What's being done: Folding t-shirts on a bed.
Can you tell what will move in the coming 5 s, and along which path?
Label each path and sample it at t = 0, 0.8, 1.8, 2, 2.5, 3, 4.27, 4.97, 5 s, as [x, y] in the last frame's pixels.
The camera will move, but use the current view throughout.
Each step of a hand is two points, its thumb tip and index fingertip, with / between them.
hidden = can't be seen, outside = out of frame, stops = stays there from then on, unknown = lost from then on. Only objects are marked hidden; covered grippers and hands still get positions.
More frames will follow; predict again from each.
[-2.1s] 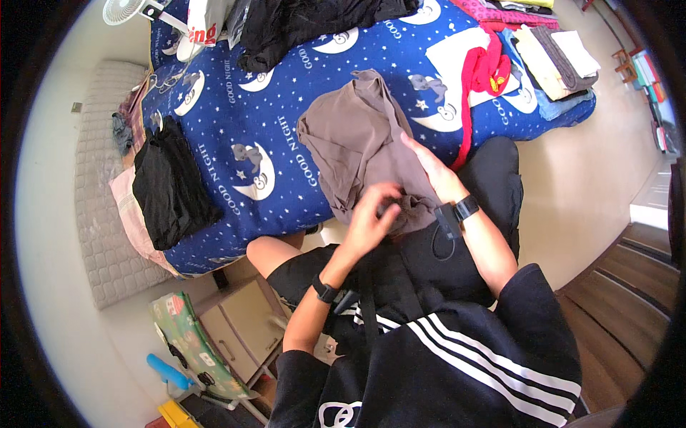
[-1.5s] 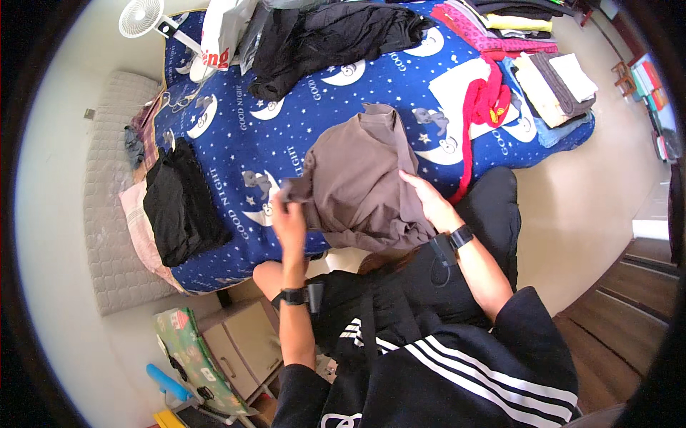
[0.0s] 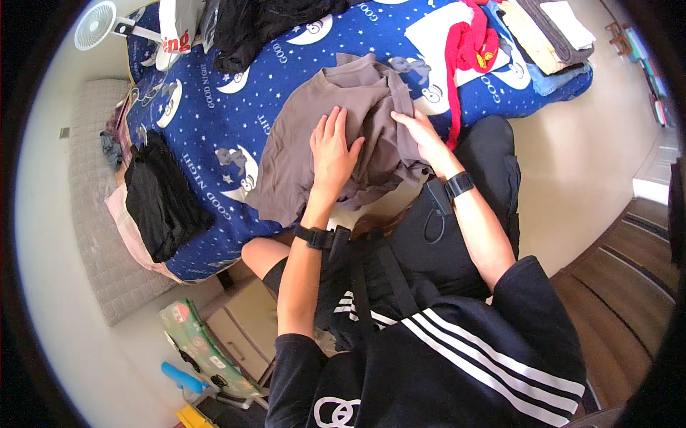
gray-brown t-shirt: [348, 134] [340, 134] [330, 146] [324, 150] [330, 148] [333, 148] stops
left hand: [359, 138]/[344, 111] [299, 133]/[298, 120] [319, 199]/[315, 196] [360, 211]/[352, 205] [316, 196]/[306, 182] [316, 169]/[309, 165] [326, 189]/[343, 188] [334, 197]/[339, 198] [332, 197]/[338, 199]
right hand: [392, 113]/[390, 107] [392, 111]/[389, 106] [405, 102]/[412, 92] [370, 136]/[375, 120] [366, 161]/[355, 130] [366, 159]/[356, 130] [372, 154]/[360, 129] [368, 159]/[358, 133] [367, 159]/[357, 133]

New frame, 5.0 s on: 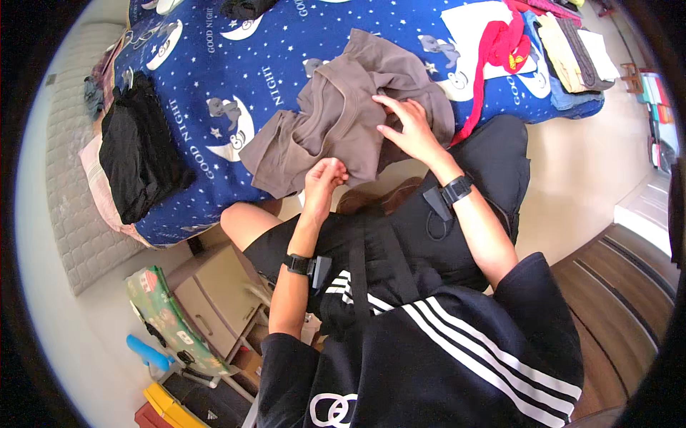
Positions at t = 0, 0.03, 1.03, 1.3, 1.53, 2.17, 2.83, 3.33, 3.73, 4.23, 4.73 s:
gray-brown t-shirt: [348, 113] [348, 113] [347, 107] [344, 107] [348, 105] [350, 106] [342, 113] [349, 116] [346, 122] [362, 123] [365, 125]
left hand: [337, 163]/[342, 164] [334, 162]/[340, 165] [338, 156]/[344, 156] [337, 156]/[344, 156] [339, 155]/[345, 154] [331, 152]/[344, 156] [322, 159]/[306, 146] [310, 176]/[306, 166] [336, 208]/[341, 196] [368, 212]/[391, 185] [377, 220]/[397, 195]
right hand: [382, 128]/[378, 98] [381, 128]/[377, 99] [379, 117]/[387, 116] [375, 116]/[381, 104] [375, 115]/[378, 106] [389, 103]/[387, 104] [388, 109]/[386, 106] [389, 111]/[388, 110] [384, 115]/[389, 112] [382, 134]/[365, 123] [392, 114]/[399, 85]

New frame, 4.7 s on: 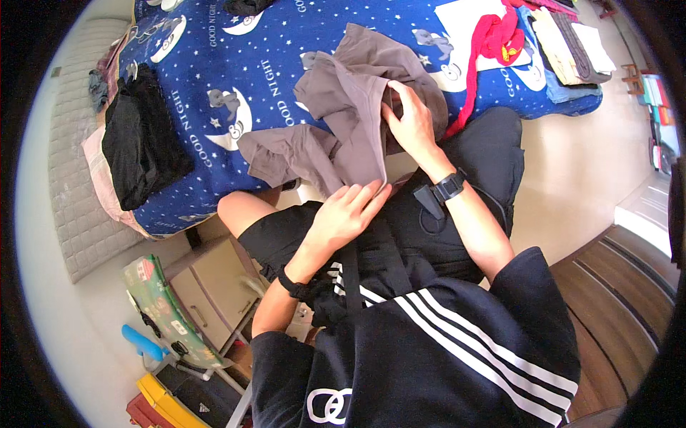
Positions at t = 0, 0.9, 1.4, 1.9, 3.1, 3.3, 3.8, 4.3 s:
gray-brown t-shirt: [352, 109] [445, 83] [537, 150] [503, 182] [324, 83] [325, 79] [325, 79] [316, 84]
left hand: [368, 211]/[388, 185] [330, 187]/[332, 168] [414, 221]/[398, 149] [310, 182]/[314, 157] [298, 133]/[275, 115] [298, 133]/[276, 113] [301, 133]/[277, 114] [255, 130]/[220, 125]
right hand: [385, 108]/[391, 79] [497, 113]/[535, 96] [591, 173]/[614, 159] [552, 101]/[589, 58] [496, 422]/[505, 412] unknown

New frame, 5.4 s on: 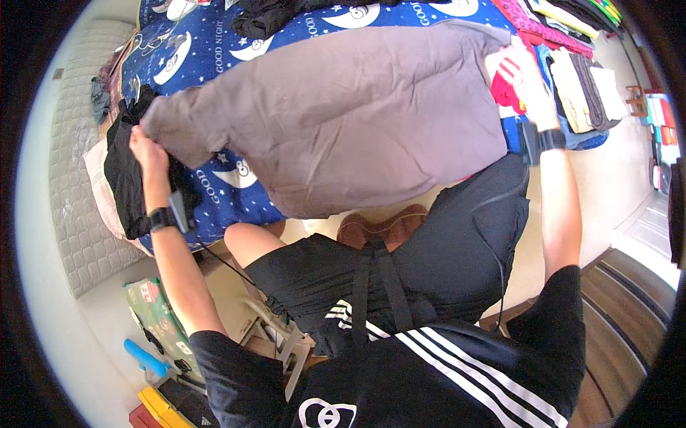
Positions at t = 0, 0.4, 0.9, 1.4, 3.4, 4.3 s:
gray-brown t-shirt: [354, 118] [362, 125] [378, 164] [368, 209] hidden [350, 121]
left hand: [138, 126]/[145, 121] [301, 186]/[283, 186] [271, 233]/[279, 213] [272, 310]/[284, 265] unknown
right hand: [519, 54]/[511, 47] [472, 142]/[484, 123] [507, 153]/[498, 137] [521, 257]/[499, 208] [549, 49]/[537, 31] [484, 166]/[479, 165]

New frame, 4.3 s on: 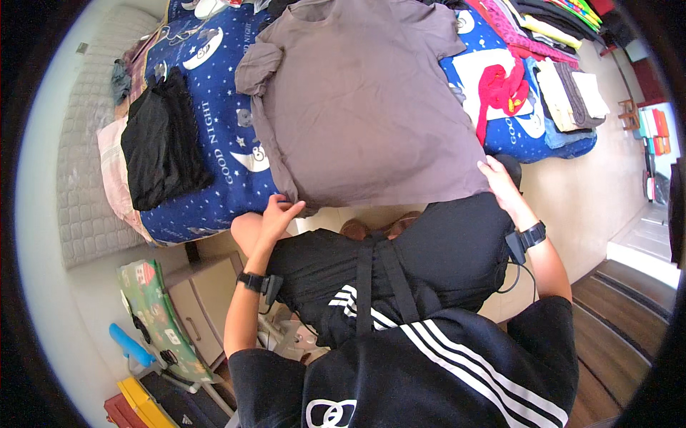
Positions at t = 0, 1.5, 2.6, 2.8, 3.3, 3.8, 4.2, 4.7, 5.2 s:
gray-brown t-shirt: [362, 107] [375, 151] [362, 129] [365, 122] [358, 110] [359, 113] [356, 115] [354, 115] [360, 114]
left hand: [296, 200]/[287, 198] [289, 281]/[276, 279] [266, 118]/[264, 118] [271, 114]/[268, 112] [206, 122]/[197, 110] [216, 151]/[202, 148] [198, 140]/[190, 133] [217, 149]/[200, 136] [228, 160]/[208, 138]
right hand: [476, 162]/[472, 162] [508, 248]/[516, 246] [453, 58]/[461, 60] [460, 56]/[463, 53] [486, 62]/[480, 48] [495, 46]/[506, 48] [487, 59]/[493, 53] [480, 74]/[491, 57] [486, 75]/[489, 68]

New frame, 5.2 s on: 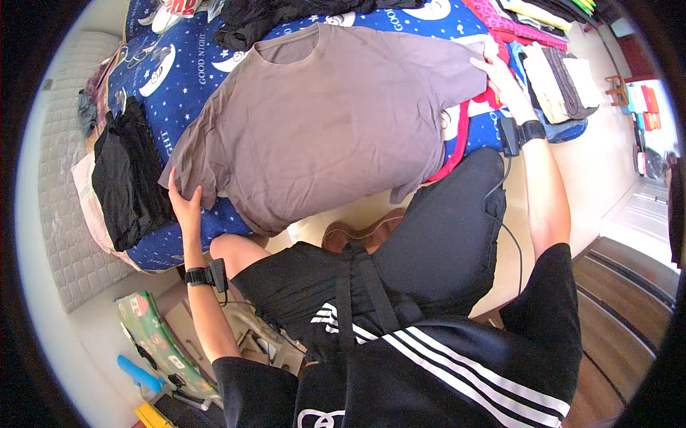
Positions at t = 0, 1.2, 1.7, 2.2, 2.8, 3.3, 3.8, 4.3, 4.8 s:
left hand: [198, 186]/[174, 167] [197, 181]/[169, 166] [197, 175]/[169, 164] [195, 178]/[169, 167] [194, 183]/[170, 170] [197, 179]/[173, 166] [194, 183]/[170, 170] [197, 182]/[171, 167] [205, 172]/[178, 152]
right hand: [468, 66]/[471, 57] [474, 59]/[485, 53] [481, 50]/[481, 43] [487, 80]/[478, 46] [468, 85]/[468, 80] [462, 75]/[467, 79] [466, 63]/[462, 60] [466, 108]/[457, 79] [464, 105]/[456, 85]

